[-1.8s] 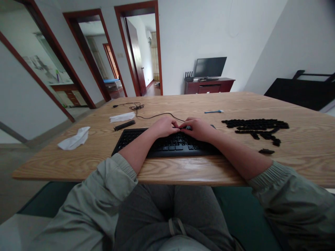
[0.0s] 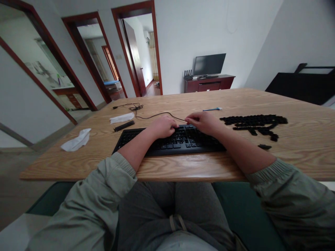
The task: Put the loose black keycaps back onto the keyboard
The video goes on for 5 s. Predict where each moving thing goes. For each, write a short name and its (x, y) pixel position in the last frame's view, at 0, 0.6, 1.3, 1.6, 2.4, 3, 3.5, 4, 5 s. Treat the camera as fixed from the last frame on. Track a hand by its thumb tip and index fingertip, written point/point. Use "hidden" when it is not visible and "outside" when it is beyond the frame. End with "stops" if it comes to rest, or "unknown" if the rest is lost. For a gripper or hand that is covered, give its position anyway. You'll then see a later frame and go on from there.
left hand: (173, 129)/(179, 130) (171, 130)/(179, 131) (171, 129)/(179, 127) (149, 112)/(154, 111) (132, 122)/(133, 120) stops
right hand: (186, 120)/(185, 122) (186, 119)/(187, 124) (182, 127)/(181, 128) (187, 128)/(182, 128) (185, 128)/(182, 129) (188, 131)/(180, 128) (188, 131)/(181, 127) (185, 133)/(180, 129) (282, 126)/(275, 125)

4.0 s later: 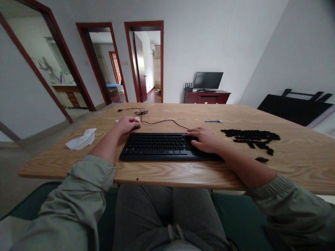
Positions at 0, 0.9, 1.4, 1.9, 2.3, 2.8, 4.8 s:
small black keycap: hidden hidden hidden hidden (275, 146) (290, 151) (291, 151)
left hand: (139, 125)/(139, 123) (139, 125)/(138, 123) (138, 125)/(138, 123) (138, 125)/(137, 123) (138, 125)/(137, 123) (140, 121)/(139, 120) (183, 118)/(185, 116)
right hand: (191, 141)/(185, 136) (276, 142)/(270, 141) unknown

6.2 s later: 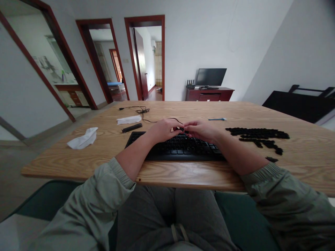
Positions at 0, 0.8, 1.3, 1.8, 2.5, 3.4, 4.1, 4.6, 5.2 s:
small black keycap: (181, 128) (179, 126) (178, 124) (175, 123) (169, 121) (169, 121) (170, 122) (173, 133) (175, 133)
left hand: (181, 132)/(185, 130) (177, 129)/(181, 126) (177, 127)/(181, 123) (174, 126)/(177, 123) (169, 124)/(170, 121) (169, 124)/(170, 121) (170, 126)/(171, 122) (173, 135)/(174, 133) (175, 134)/(176, 133)
right hand: (183, 130)/(180, 129) (186, 123)/(187, 120) (184, 123)/(185, 122) (182, 132)/(177, 131) (186, 134)/(181, 135) (186, 135)/(181, 135) (187, 138)/(181, 136) (188, 136)/(181, 137) (189, 134)/(182, 134)

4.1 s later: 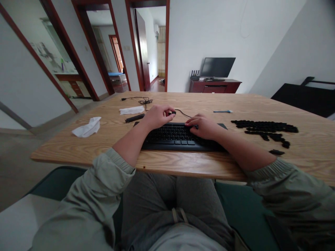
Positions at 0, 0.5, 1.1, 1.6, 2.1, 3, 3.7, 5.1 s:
small black keycap: (174, 112) (176, 124) (178, 124) (182, 121) (183, 118) (182, 119) (182, 125) (179, 125)
left hand: (174, 116)/(175, 112) (177, 126)/(177, 124) (179, 125)/(179, 124) (180, 124)/(184, 122) (182, 120)/(183, 118) (183, 119)/(181, 119) (178, 115)/(176, 115) (176, 125)/(179, 124)
right hand: (191, 129)/(184, 127) (192, 128)/(184, 128) (193, 126)/(185, 125) (185, 123)/(182, 122) (184, 121)/(178, 117) (184, 122)/(182, 120) (185, 126)/(180, 125) (190, 129)/(180, 126)

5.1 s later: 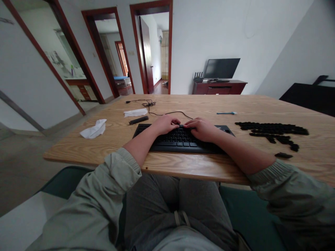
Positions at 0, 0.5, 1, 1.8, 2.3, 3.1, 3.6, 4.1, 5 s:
right hand: (193, 131)/(183, 128) (192, 130)/(182, 128) (191, 130)/(181, 130) (188, 128)/(181, 126) (185, 128)/(180, 126) (183, 127)/(179, 126) (184, 127)/(180, 127) (183, 127)/(180, 127) (186, 131)/(179, 131)

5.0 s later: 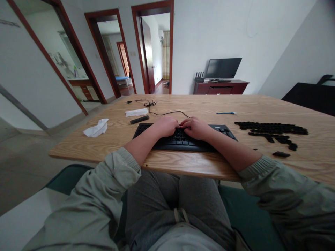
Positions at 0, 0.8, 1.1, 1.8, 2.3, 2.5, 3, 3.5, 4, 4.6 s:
small black keycap: hidden hidden hidden (292, 128) (181, 122) (175, 125) (177, 127) stops
left hand: (174, 130)/(180, 130) (167, 118)/(174, 116) (153, 112)/(157, 110) (136, 114)/(138, 114) (137, 115)/(140, 115) stops
right hand: (185, 131)/(178, 131) (318, 150)/(313, 145) (288, 141)/(287, 138) (287, 130)/(290, 129) (181, 121)/(179, 124) (178, 125)/(174, 127) (179, 129)/(174, 127) (179, 126)/(176, 127) stops

